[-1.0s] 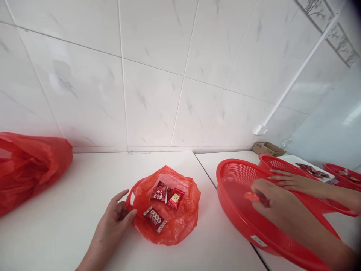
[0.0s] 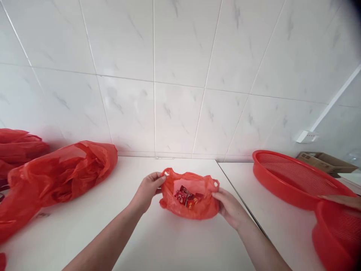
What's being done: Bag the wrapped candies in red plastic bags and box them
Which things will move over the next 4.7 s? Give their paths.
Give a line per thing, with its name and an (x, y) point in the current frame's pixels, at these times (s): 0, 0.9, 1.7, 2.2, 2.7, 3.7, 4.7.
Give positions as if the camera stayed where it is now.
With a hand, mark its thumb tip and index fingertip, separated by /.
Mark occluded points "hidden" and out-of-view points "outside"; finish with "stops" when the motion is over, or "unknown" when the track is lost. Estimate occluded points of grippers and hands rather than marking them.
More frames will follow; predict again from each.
red plastic bag: (190, 196) (179, 184) (182, 187) (187, 177) (187, 185) (183, 197) (189, 210)
left hand: (167, 176)/(167, 180) (143, 150)/(140, 156) (148, 180)/(137, 163) (173, 174)/(173, 171) (171, 179)/(175, 172) (172, 181)/(175, 184) (190, 195)/(188, 179)
right hand: (212, 190)/(208, 188) (218, 159)/(222, 166) (224, 180)/(214, 163) (202, 166)/(200, 164) (198, 172)/(196, 175) (194, 175)/(194, 180) (182, 180)/(188, 191)

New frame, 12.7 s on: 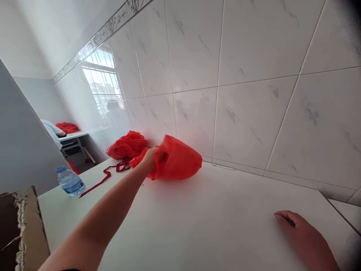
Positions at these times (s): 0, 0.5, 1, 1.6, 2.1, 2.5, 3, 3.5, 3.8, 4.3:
red plastic bag: hidden (174, 125) (239, 231) (214, 261) (285, 264) (264, 266) (267, 227) (242, 236) (233, 232) (235, 239)
large red bag stuffed with plastic bags: (172, 160) (176, 175) (161, 173) (147, 171) stops
left hand: (160, 145)/(156, 140) (149, 145)/(158, 140) (192, 198)/(195, 179) (238, 226)/(244, 215) (214, 194)/(212, 192) (236, 241)/(244, 225) (216, 191)/(213, 191) (223, 235)/(238, 234) (205, 219)/(223, 215) unknown
right hand: (277, 216)/(277, 219) (279, 216)/(278, 220) (287, 211)/(284, 209) outside (309, 257)/(304, 253) (322, 255)/(298, 231) unknown

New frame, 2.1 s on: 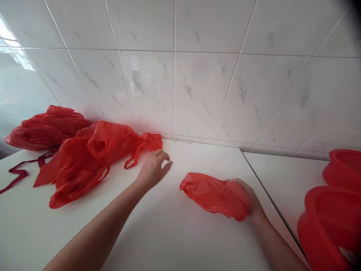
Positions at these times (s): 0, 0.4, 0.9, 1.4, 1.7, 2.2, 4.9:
red plastic bag: (217, 196) (206, 202) (209, 178) (194, 189) (188, 189) (189, 193) (194, 180)
left hand: (172, 164)/(170, 163) (189, 194)/(195, 181) (172, 161)/(170, 162) (178, 194)/(189, 189) (164, 187)/(179, 179) unknown
right hand: (229, 187)/(226, 186) (234, 184)/(225, 174) unknown

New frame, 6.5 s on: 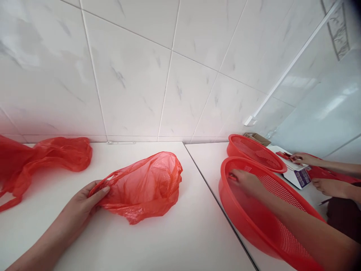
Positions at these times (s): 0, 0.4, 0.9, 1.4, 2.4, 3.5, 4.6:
red plastic bag: (144, 188) (146, 189) (141, 195) (144, 193) (145, 175) (135, 207) (146, 199)
handful of assorted wrapped candies: (232, 177) (192, 154) (137, 189) (137, 189) hidden hidden hidden
left hand: (111, 188)/(115, 182) (108, 188)/(111, 190) (103, 186)/(106, 189) (99, 184)/(100, 181) (67, 139)/(63, 142) (153, 153)/(151, 150) (140, 167)/(138, 173)
right hand: (231, 175)/(232, 176) (182, 156)/(183, 147) (143, 180)/(140, 172) (172, 172)/(172, 174) (186, 140)/(186, 142) (159, 158)/(148, 153) (154, 167)/(150, 159)

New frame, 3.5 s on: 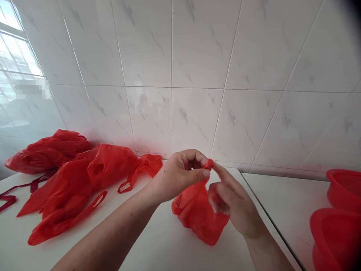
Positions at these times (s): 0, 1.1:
left hand: (213, 173)/(210, 170) (198, 183)/(196, 188)
right hand: (216, 178)/(206, 173) (209, 187)/(205, 179)

